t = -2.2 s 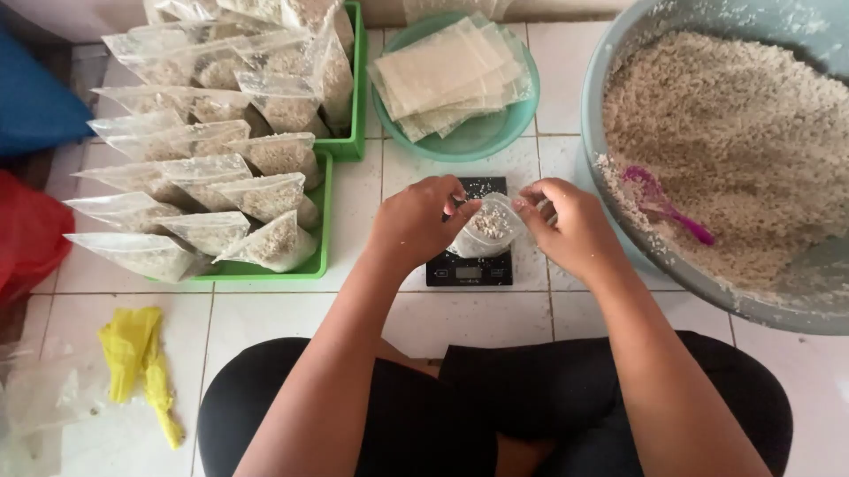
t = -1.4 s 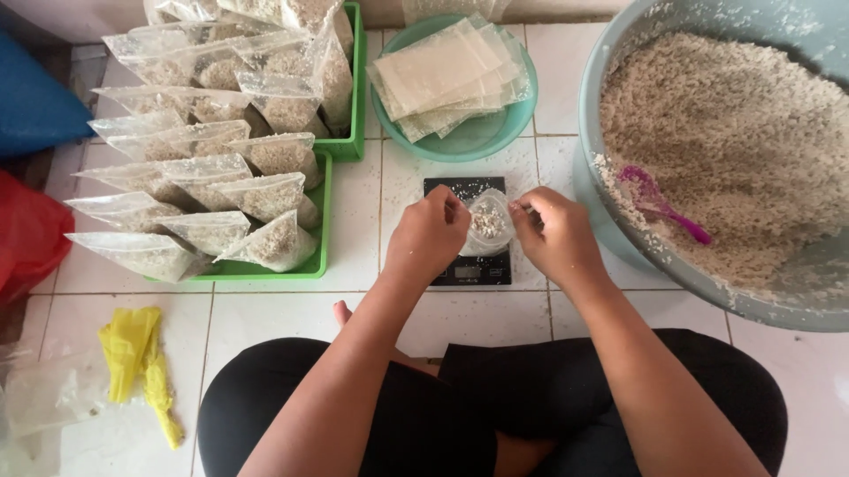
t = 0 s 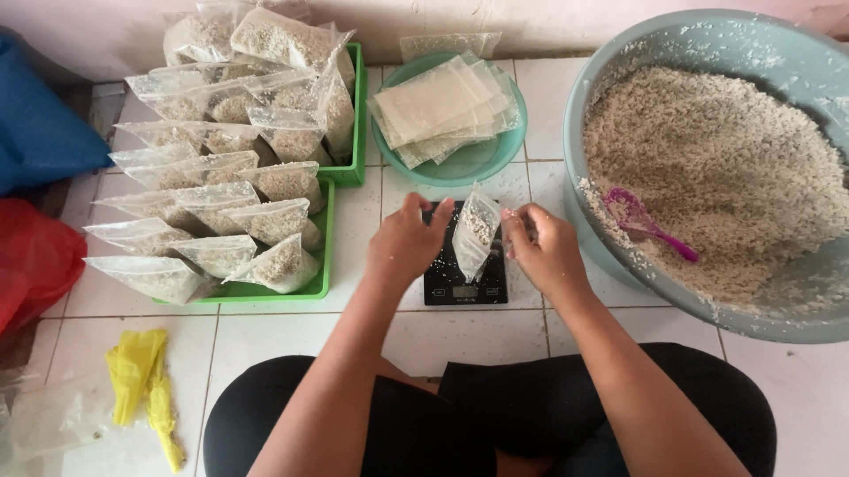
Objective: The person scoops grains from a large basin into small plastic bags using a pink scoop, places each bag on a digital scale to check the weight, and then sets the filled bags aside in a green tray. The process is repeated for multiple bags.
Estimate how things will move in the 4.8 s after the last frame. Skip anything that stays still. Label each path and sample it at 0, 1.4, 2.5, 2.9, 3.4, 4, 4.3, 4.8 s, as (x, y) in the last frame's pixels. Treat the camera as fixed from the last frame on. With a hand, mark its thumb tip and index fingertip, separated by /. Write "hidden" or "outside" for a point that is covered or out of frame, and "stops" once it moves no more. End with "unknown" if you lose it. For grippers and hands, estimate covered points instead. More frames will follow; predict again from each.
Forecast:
pink plastic scoop: (637, 219) (623, 216) (629, 214) (653, 216) (654, 186) (518, 206) (481, 189) (537, 198)
small clear plastic bag of grains: (475, 233) (473, 233) (473, 233) (473, 233) (477, 234) (473, 242) (470, 251) (469, 237)
left hand: (451, 203)/(428, 212) (437, 266)/(417, 253) (437, 264)/(418, 254) (434, 254)/(416, 246) (466, 206)/(445, 209) (467, 216)/(456, 221) (468, 216)/(457, 223) (454, 199)/(439, 218)
right hand: (508, 217)/(508, 234) (662, 244)/(660, 228) (666, 228)/(646, 231) (691, 228)/(685, 233) (712, 202)/(706, 202) (557, 211)/(557, 217) (499, 210)/(499, 225) (573, 221)/(577, 237)

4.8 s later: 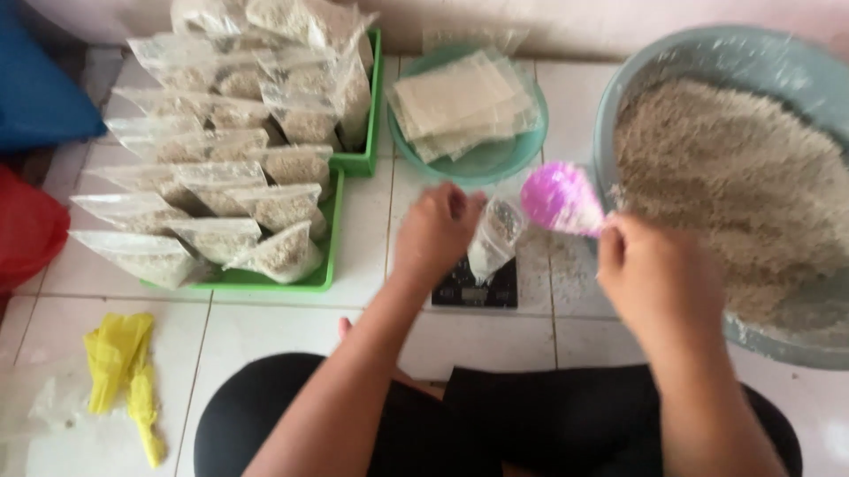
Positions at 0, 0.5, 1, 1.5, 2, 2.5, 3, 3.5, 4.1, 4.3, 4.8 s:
pink plastic scoop: (568, 203) (548, 193) (565, 185) (716, 172) (674, 204) (694, 218) (670, 197) (541, 214) (523, 212) (521, 209) (542, 201)
left hand: (482, 197)/(463, 216) (447, 237)/(413, 231) (445, 238)/(411, 229) (445, 237)/(416, 230) (443, 239)/(412, 233) (445, 239)/(413, 233) (477, 191)/(456, 205) (491, 216)/(477, 218) (493, 219)/(483, 221) (494, 218)/(482, 219) (485, 205)/(472, 212)
right hand: (613, 230)/(614, 247) (598, 223)/(593, 210) (615, 220)/(607, 214) (740, 191)/(744, 185) (691, 216)/(687, 218) (737, 228)/(726, 238) (730, 209)/(708, 212) (594, 217)/(596, 232) (566, 205)/(573, 223) (565, 210)/(565, 231) (595, 229)/(593, 248)

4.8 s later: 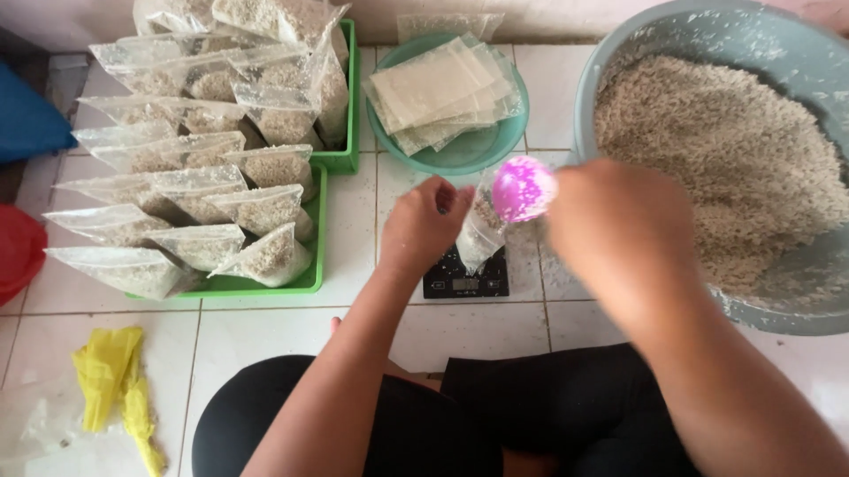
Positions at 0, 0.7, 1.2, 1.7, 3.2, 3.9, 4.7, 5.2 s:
pink plastic scoop: (527, 189) (580, 208) (716, 150) (657, 173) (550, 181) (530, 200) (515, 200) (550, 189)
left hand: (471, 197)/(459, 204) (441, 238)/(408, 230) (433, 240)/(401, 230) (430, 242)/(401, 237) (475, 190)/(450, 193) (479, 204)/(467, 204) (481, 200)/(467, 201) (454, 184)/(442, 192)
right hand: (581, 214)/(579, 234) (650, 219)/(633, 213) (767, 164)/(785, 191) (679, 189)/(675, 200) (604, 191)/(592, 190) (578, 196)/(567, 202) (564, 212)/(565, 237) (603, 203)/(614, 227)

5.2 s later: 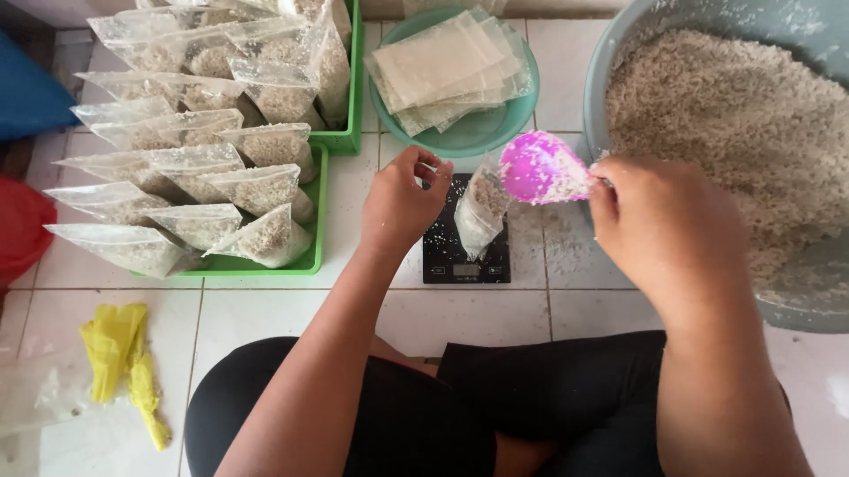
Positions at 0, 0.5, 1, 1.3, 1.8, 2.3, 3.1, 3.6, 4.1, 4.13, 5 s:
pink plastic scoop: (548, 171) (543, 172) (509, 185) (493, 190) (496, 193) (518, 186) (568, 162) (812, 127) (671, 127) (642, 128) (497, 193)
left hand: (448, 165)/(437, 173) (461, 175)/(447, 185) (483, 189)/(466, 193) (476, 189)/(469, 192) (472, 190)/(465, 191) (468, 169)/(457, 178) (459, 159)/(451, 155) (453, 161)/(446, 157) (454, 168)/(446, 174) (456, 170)/(449, 177) (478, 187)/(465, 197)
right hand: (603, 185)/(614, 212) (593, 197)/(592, 191) (546, 216)/(546, 219) (526, 225)/(525, 232) (538, 220)/(538, 238) (571, 196)/(590, 235) (642, 181)/(613, 173) (846, 171)/(827, 150) (714, 179)/(696, 151) (690, 180)/(671, 154) (527, 210)/(533, 235)

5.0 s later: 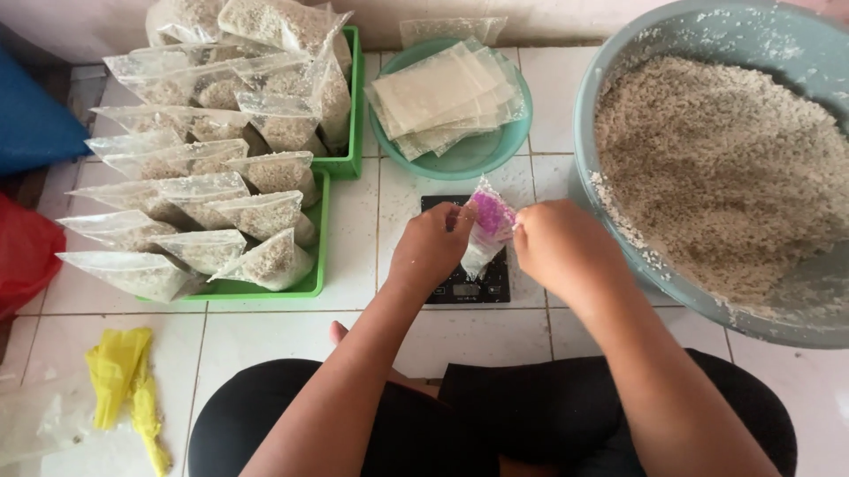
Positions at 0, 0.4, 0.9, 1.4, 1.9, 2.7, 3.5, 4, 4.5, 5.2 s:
pink plastic scoop: (495, 216) (509, 213) (537, 200) (532, 202) (531, 206) (533, 200) stops
left hand: (477, 211)/(464, 220) (462, 197)/(450, 205) (452, 187)/(442, 175) (469, 210)/(482, 174) (469, 232)/(495, 196) (477, 207)/(479, 187) (482, 211)/(482, 197) (477, 211)/(488, 187) (483, 215)/(488, 207) (486, 216)/(489, 206)
right hand: (525, 232)/(531, 256) (559, 225)/(574, 253) (585, 217)/(570, 210) (582, 215)/(566, 214) (578, 217)/(582, 239) (583, 217)/(574, 205) (585, 215)/(575, 204) (585, 214)/(578, 200) (583, 215)/(575, 202) (582, 214)/(572, 205)

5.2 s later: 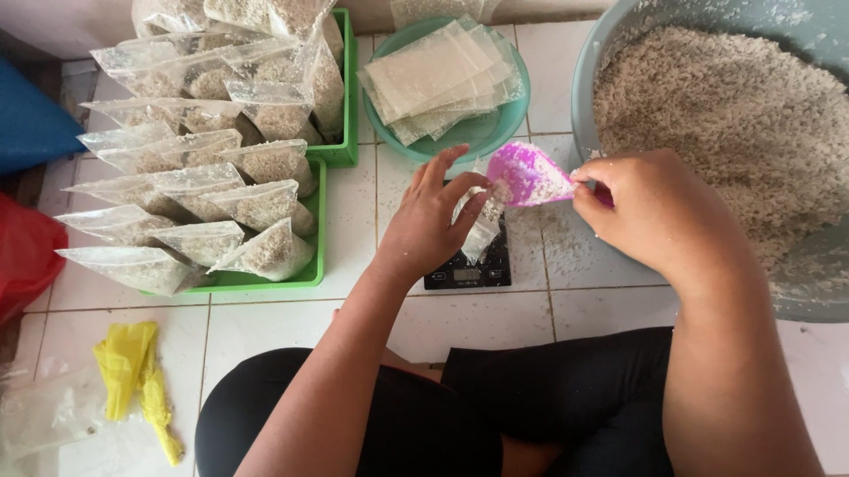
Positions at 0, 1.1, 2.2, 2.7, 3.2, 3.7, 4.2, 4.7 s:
pink plastic scoop: (532, 176) (532, 175) (533, 174) (533, 174) (531, 175) (532, 174) (531, 174) (726, 101)
left hand: (484, 198)/(487, 189) (470, 183)/(478, 154) (472, 191)/(476, 167) (470, 185)/(476, 181) (464, 198)/(490, 168) (467, 202)/(487, 183) (464, 200)/(486, 154) (464, 178)/(458, 175)
right hand: (582, 193)/(572, 185) (587, 190)/(578, 184) (589, 190)/(579, 182) (588, 190)/(580, 186) (586, 190)/(575, 182) (585, 189)/(577, 178) (583, 193)/(574, 178) (795, 140)/(762, 134)

